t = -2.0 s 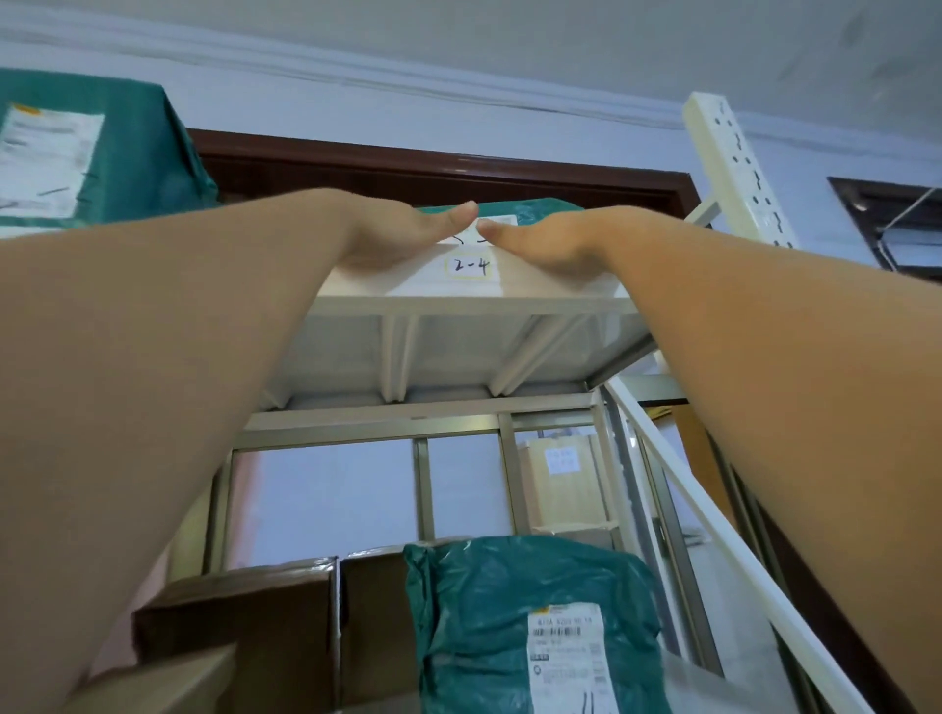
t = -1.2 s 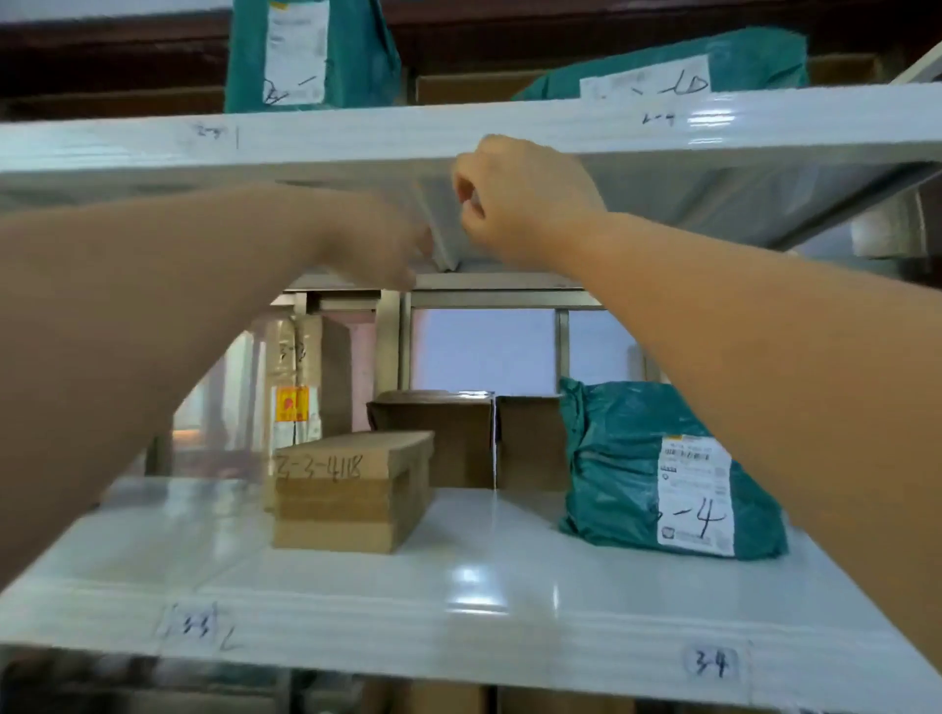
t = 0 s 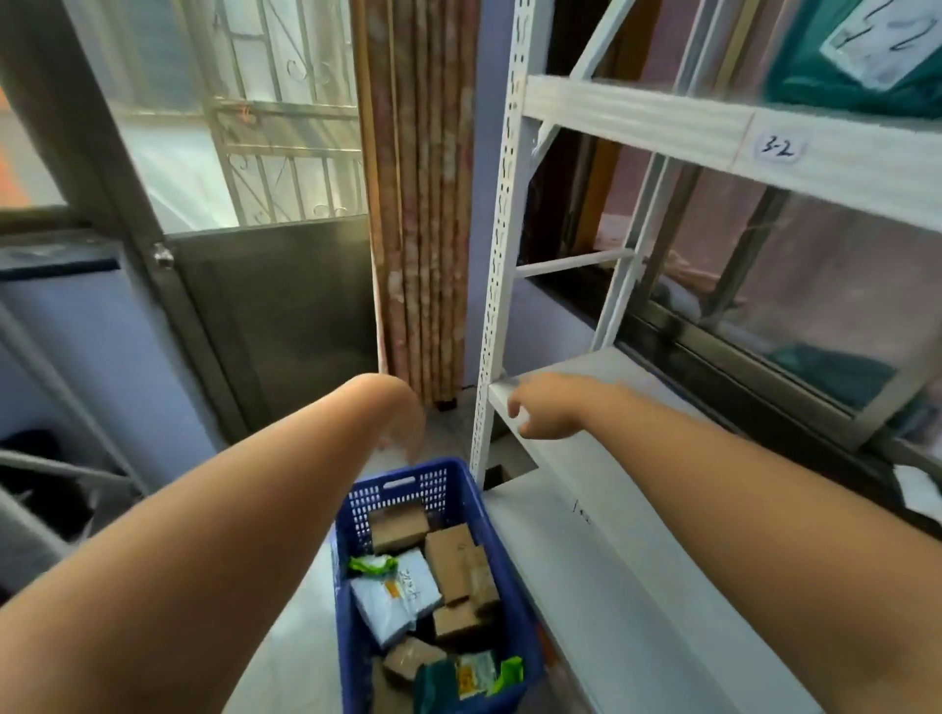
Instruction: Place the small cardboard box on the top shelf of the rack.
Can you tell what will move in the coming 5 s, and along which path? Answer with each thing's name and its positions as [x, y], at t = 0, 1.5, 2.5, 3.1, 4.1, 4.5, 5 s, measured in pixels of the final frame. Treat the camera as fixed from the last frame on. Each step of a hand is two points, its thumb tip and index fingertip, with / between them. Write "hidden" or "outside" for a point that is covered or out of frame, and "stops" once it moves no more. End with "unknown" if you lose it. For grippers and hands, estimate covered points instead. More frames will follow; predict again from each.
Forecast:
small cardboard box marked 2-3: [480, 577] [479, 576] [437, 556] [474, 443] outside outside hidden
left hand: [410, 455]/[401, 436] [424, 654]/[417, 652] [426, 575]/[418, 530] [446, 459]/[447, 426] outside outside unknown
right hand: [524, 425]/[516, 416] [474, 601]/[497, 579] [459, 566]/[446, 537] [501, 477]/[505, 427] outside outside unknown

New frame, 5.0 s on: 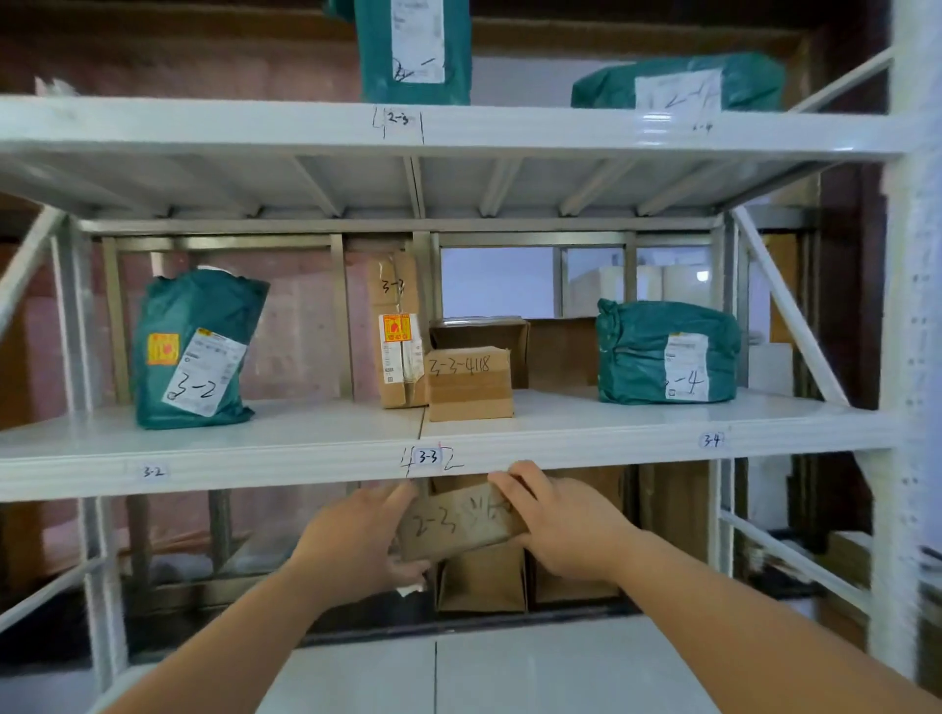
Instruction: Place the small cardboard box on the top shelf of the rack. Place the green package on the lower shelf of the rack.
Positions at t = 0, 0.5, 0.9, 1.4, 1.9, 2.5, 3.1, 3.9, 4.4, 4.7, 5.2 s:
small cardboard box marked 2-3: [461, 521] [432, 333] [457, 149] [474, 94] [459, 75] [461, 98] [458, 98] hidden hidden hidden hidden
left hand: [442, 560]/[431, 493] [389, 376]/[372, 313] [400, 169]/[411, 87] [432, 165]/[440, 89] [456, 139]/[439, 88] [444, 108]/[425, 105] [449, 120]/[423, 100] [98, 521]/[94, 509] outside outside outside
right hand: [509, 529]/[487, 463] [482, 350]/[469, 287] [495, 187]/[504, 118] [512, 130]/[520, 61] [467, 117]/[473, 73] [462, 120]/[482, 103] [466, 126]/[484, 91] [112, 507]/[124, 511] outside outside outside

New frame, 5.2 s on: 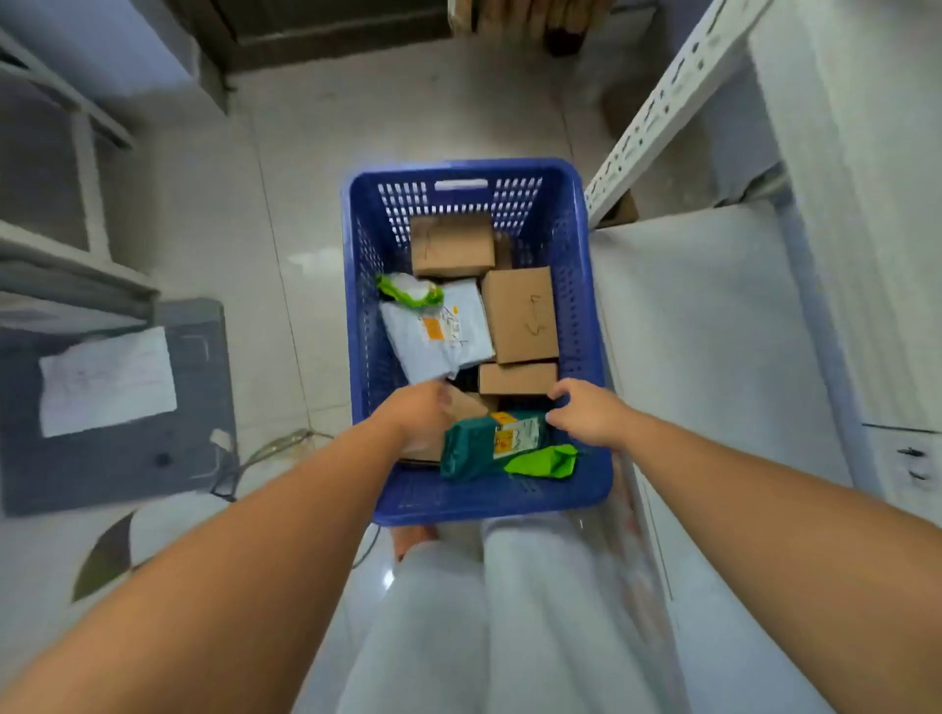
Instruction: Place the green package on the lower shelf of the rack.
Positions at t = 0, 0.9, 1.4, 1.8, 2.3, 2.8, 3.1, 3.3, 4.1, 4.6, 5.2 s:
green package with orange stickers: [493, 443] [490, 432] [491, 432] [495, 436] [483, 447] [545, 408] [610, 459] [776, 635] hidden hidden hidden
left hand: [446, 414]/[442, 406] [474, 443]/[472, 445] [466, 436]/[458, 437] [475, 443]/[471, 441] [482, 422]/[487, 427] [513, 355]/[531, 353] [530, 345]/[576, 340] [627, 429]/[638, 411] unknown
right hand: [543, 412]/[548, 394] [491, 445]/[489, 418] [491, 453]/[493, 443] [506, 472]/[509, 460] [490, 478]/[502, 410] [549, 478]/[574, 331] [613, 534]/[665, 348] [676, 665]/[778, 458] unknown

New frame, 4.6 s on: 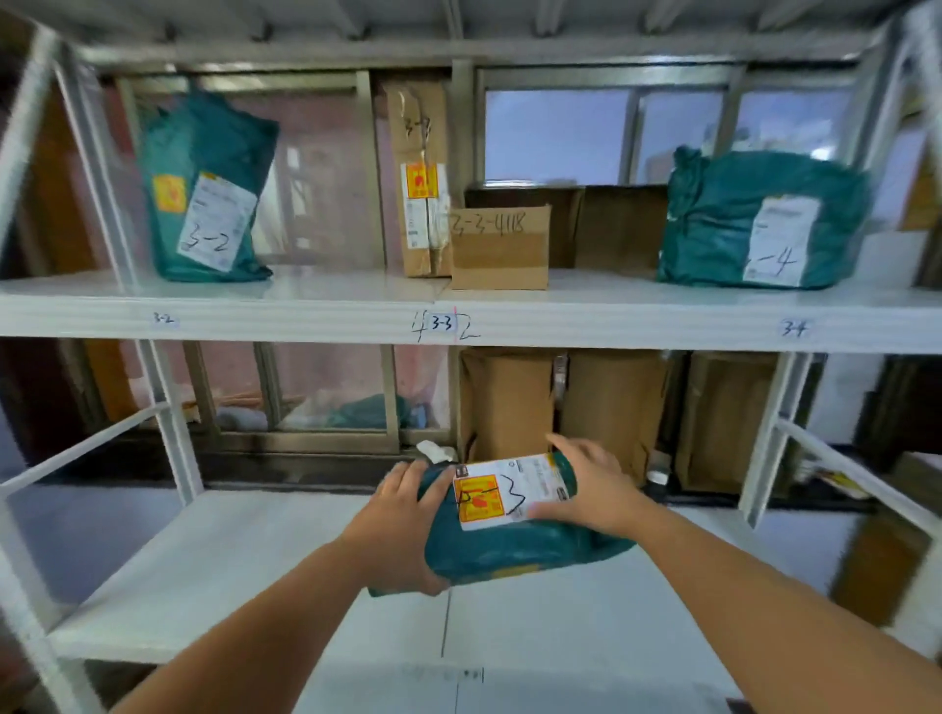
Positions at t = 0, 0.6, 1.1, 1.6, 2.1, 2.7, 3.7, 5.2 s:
green package with orange stickers: [503, 521] [474, 401] [462, 339] [480, 498] [550, 590] [512, 637] [509, 671] [487, 588]
left hand: [458, 581]/[454, 461] [381, 469]/[404, 328] [356, 411]/[386, 263] [399, 595]/[423, 470] [554, 630]/[569, 528] [514, 629]/[518, 539] [455, 632]/[472, 552] [452, 541]/[440, 510]
right hand: [524, 509]/[546, 429] [481, 475]/[442, 341] [471, 414]/[434, 277] [493, 597]/[464, 482] [634, 645]/[603, 540] [585, 618]/[548, 539] [538, 589]/[541, 560] [518, 523]/[516, 506]

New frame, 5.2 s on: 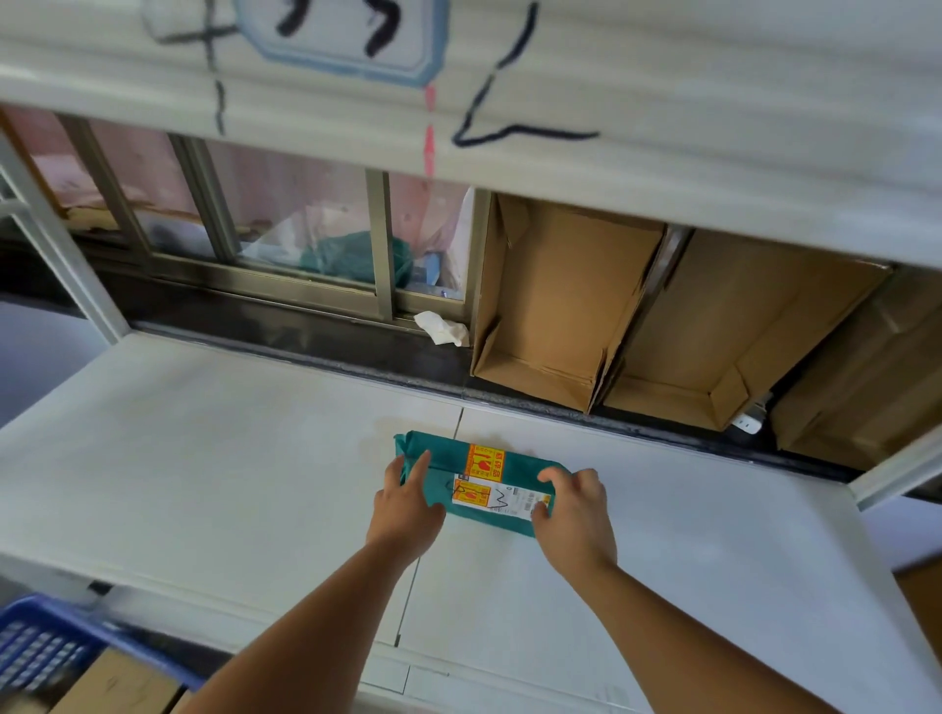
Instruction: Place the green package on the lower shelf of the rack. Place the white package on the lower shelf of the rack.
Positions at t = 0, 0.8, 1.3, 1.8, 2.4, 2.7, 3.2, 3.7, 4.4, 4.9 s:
left hand: [433, 498]/[424, 445] outside outside outside outside outside outside outside outside outside
right hand: [538, 497]/[540, 467] outside/[242, 700] outside outside outside outside outside outside outside outside

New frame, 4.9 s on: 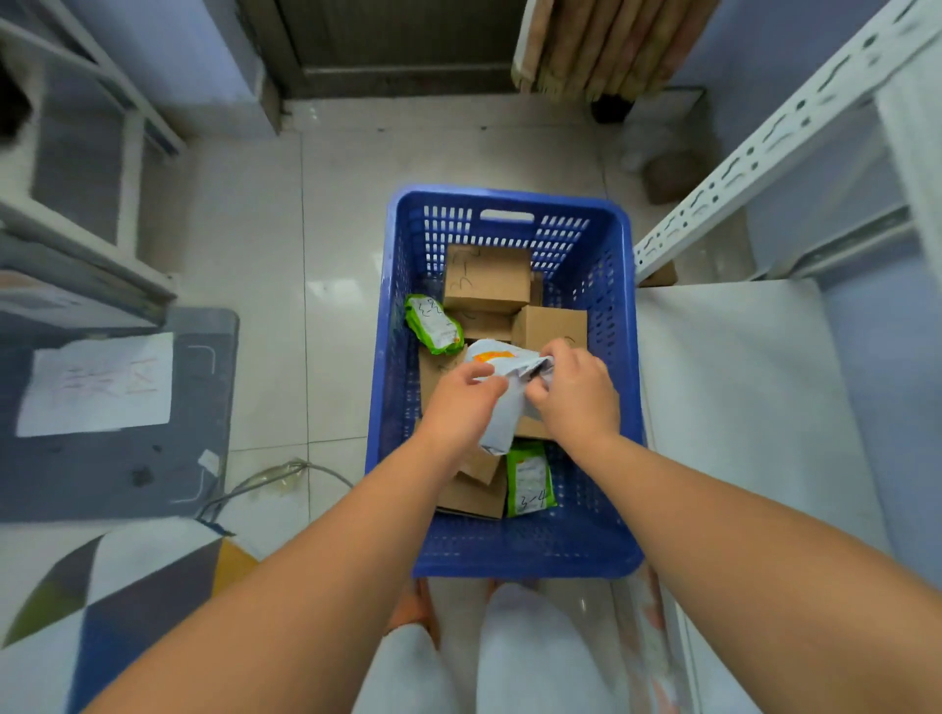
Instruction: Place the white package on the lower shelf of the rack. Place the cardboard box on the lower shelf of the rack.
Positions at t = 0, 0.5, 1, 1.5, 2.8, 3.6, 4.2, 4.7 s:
white plastic package: [500, 386] [520, 176] outside outside outside outside outside outside
left hand: [503, 376]/[499, 365] [633, 283]/[565, 111] outside unknown
right hand: [537, 374]/[545, 352] [594, 182]/[636, 195] outside unknown

